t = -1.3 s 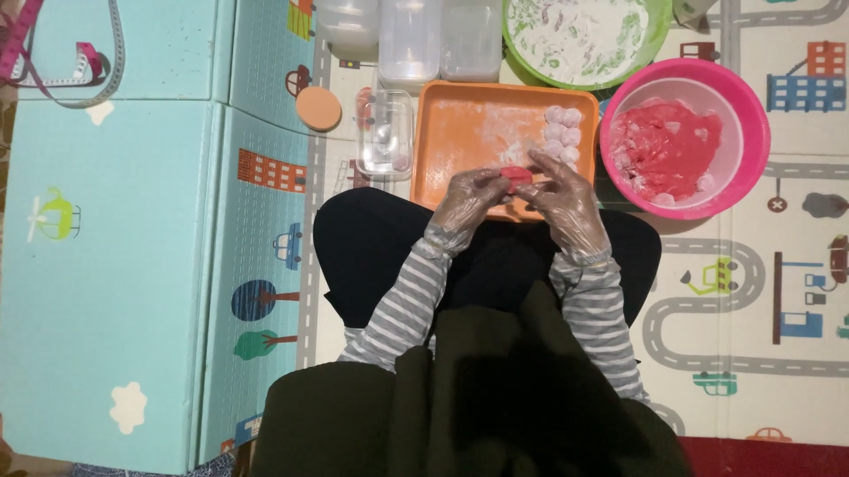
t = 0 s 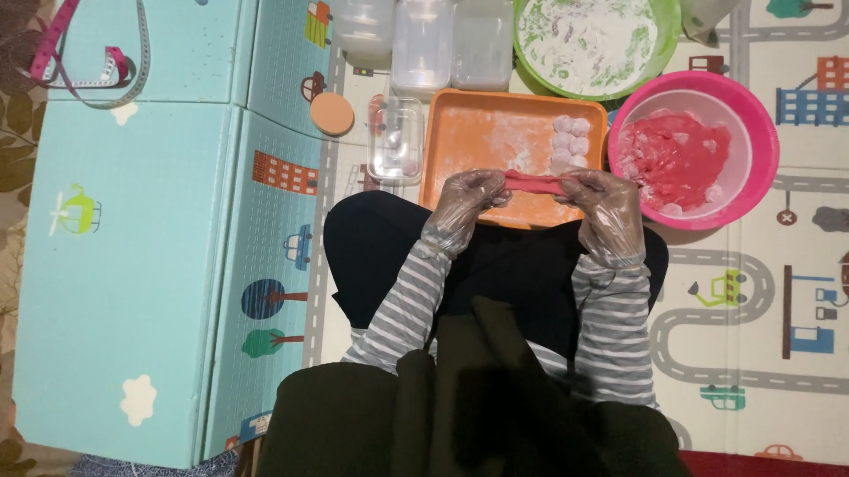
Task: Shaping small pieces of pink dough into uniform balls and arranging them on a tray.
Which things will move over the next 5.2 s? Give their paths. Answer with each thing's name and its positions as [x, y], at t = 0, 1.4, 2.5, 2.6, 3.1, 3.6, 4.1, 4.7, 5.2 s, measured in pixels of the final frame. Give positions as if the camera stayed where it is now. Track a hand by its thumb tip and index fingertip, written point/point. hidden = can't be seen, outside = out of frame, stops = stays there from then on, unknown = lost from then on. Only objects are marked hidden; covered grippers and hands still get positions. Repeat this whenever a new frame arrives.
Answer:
left hand: [503, 178]/[500, 174] [528, 185]/[524, 179] [511, 172]/[503, 169] [510, 171]/[501, 169] [508, 170]/[500, 170] [527, 180]/[515, 171] [533, 185]/[524, 171] [519, 185]/[513, 177] [509, 183]/[504, 176]
right hand: [561, 169]/[571, 163] [514, 208]/[528, 173] [553, 184]/[564, 174] [555, 186]/[564, 176] [572, 181]/[579, 174] [545, 182]/[550, 167] [546, 188]/[557, 166] [540, 181]/[550, 168] [560, 174]/[570, 168]

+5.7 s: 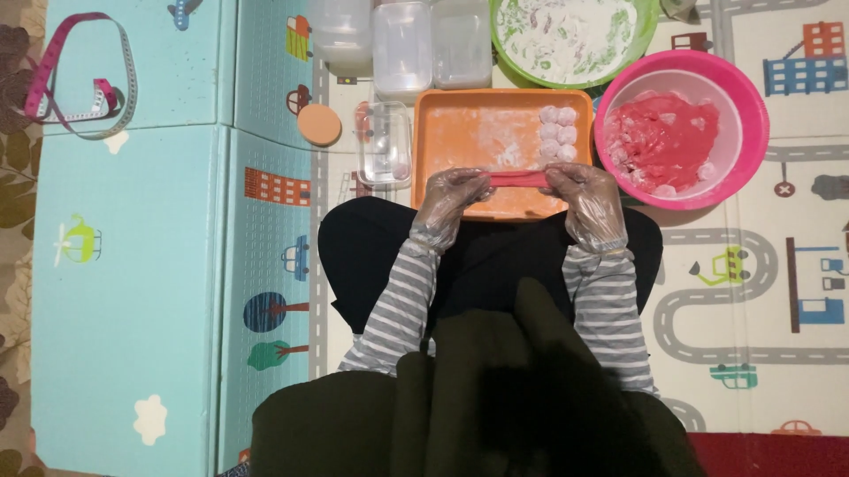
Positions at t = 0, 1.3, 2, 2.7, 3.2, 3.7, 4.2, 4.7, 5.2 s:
small piece of pink dough: [519, 179] [506, 185] [511, 183] [519, 181] [509, 177] [504, 185] [503, 190] [516, 182] [524, 178]
left hand: [489, 176]/[483, 169] [502, 182]/[499, 168] [501, 178]/[492, 171] [492, 178]/[484, 172] [514, 180]/[500, 171] [502, 182]/[498, 176] [507, 190]/[498, 179] [496, 184]/[487, 177] [490, 181]/[484, 174]
right hand: [549, 167]/[555, 159] [515, 185]/[528, 151] [527, 181]/[536, 158] [544, 177]/[555, 159] [520, 190]/[519, 157] [510, 183]/[521, 157] [502, 189]/[512, 170] [533, 177]/[544, 163] [552, 175]/[565, 157]

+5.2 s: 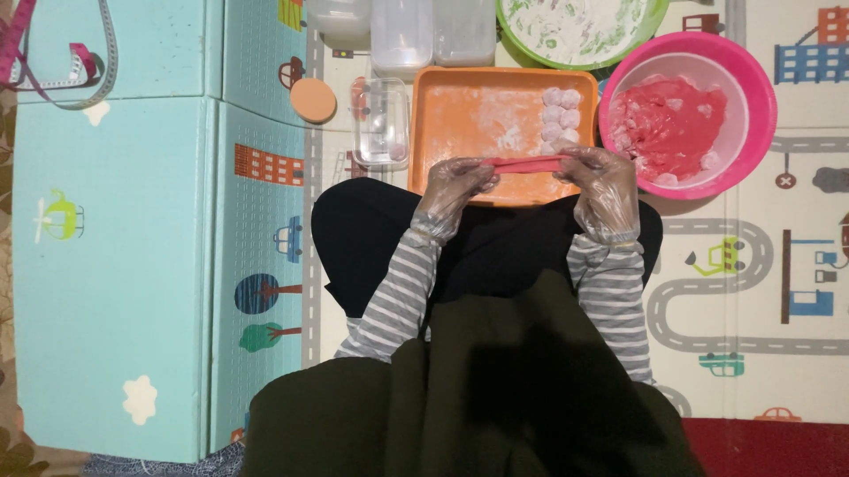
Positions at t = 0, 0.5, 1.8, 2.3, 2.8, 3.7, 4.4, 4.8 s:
small piece of pink dough: [527, 164] [515, 160] [504, 176] [492, 180] [494, 179] hidden hidden [495, 191]
left hand: [492, 166]/[485, 159] [513, 161]/[507, 153] [474, 144]/[522, 152] [448, 149]/[508, 149] [449, 153]/[515, 147] [436, 162]/[519, 151] [477, 158]/[522, 146] [422, 163]/[503, 147]
right hand: [557, 161]/[571, 143] [517, 170]/[526, 147] [500, 184]/[503, 167] [490, 214]/[490, 174] [477, 196]/[487, 155] [490, 220]/[498, 169] [470, 255]/[470, 206] [486, 229]/[494, 177]

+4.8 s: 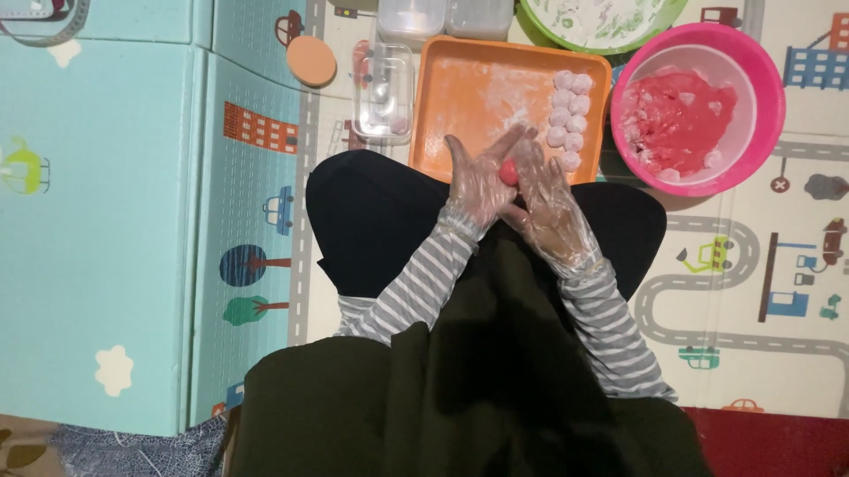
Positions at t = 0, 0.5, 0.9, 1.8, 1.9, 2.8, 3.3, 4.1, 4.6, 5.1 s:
small piece of pink dough: [509, 172] [506, 175] [503, 177] [506, 178] [497, 184] [501, 185] [511, 165] [507, 167] [514, 181] [523, 164]
left hand: [433, 137]/[519, 127] [455, 146]/[528, 136] [436, 131]/[515, 120] [438, 131]/[515, 119] [439, 131]/[514, 119] [441, 131]/[520, 117] [448, 132]/[528, 119] [452, 129]/[528, 119] [446, 129]/[533, 118] [441, 130]/[528, 113]
right hand: [499, 212]/[513, 157] [470, 225]/[472, 177] [498, 228]/[500, 176] [503, 221]/[509, 173] [485, 243]/[489, 196] [489, 252]/[492, 199] [503, 188]/[516, 142] [496, 195]/[509, 141] [555, 209]/[555, 172] [514, 196]/[537, 149]

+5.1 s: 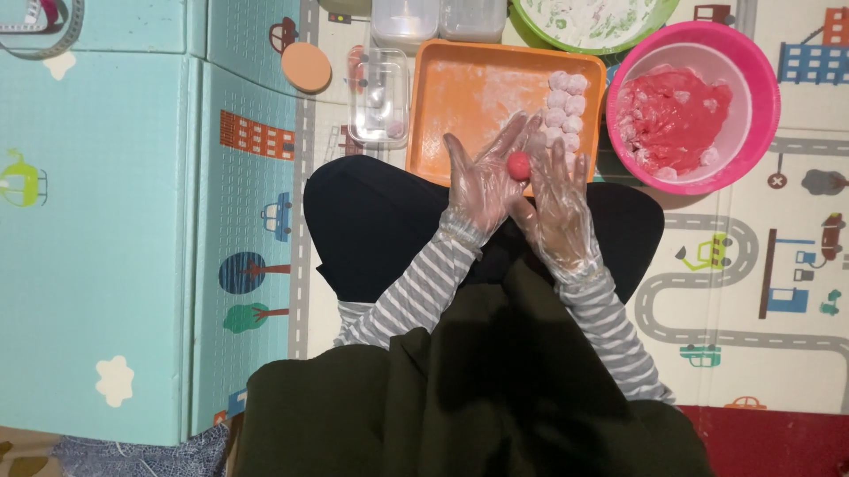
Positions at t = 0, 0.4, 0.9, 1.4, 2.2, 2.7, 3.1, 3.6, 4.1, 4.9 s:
small piece of pink dough: [519, 166] [502, 187] [515, 164] [505, 197] [508, 195] [523, 185] [515, 192] [506, 201] [519, 174] [508, 192]
left hand: [436, 133]/[522, 114] [446, 134]/[527, 118] [447, 122]/[541, 113] [455, 135]/[534, 121] [461, 138]/[536, 127] [446, 139]/[530, 123] [462, 141]/[542, 136] [446, 139]/[529, 129] [447, 140]/[534, 131] [466, 140]/[541, 140]
right hand: [510, 198]/[532, 151] [487, 239]/[499, 187] [518, 195]/[525, 130] [493, 253]/[482, 222] [483, 265]/[485, 210] [521, 233]/[531, 173] [488, 230]/[488, 173] [495, 265]/[500, 209] [520, 206]/[527, 148] [494, 203]/[508, 164]

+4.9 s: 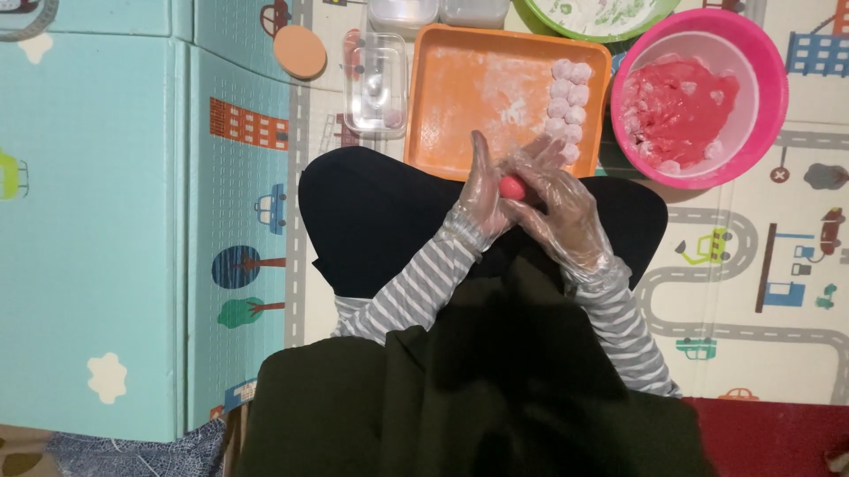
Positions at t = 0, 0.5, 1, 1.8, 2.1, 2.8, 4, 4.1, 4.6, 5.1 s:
small piece of pink dough: [511, 188] [579, 128] [596, 40] outside outside outside hidden hidden hidden hidden
left hand: [467, 133]/[545, 133] [583, 152]/[564, 113] [596, 30]/[588, 30] outside outside outside outside outside outside [575, 3]/outside
right hand: [497, 201]/[511, 161] [585, 115]/[582, 114] outside/[652, 7] outside outside outside outside outside [577, 10]/[582, 1] outside

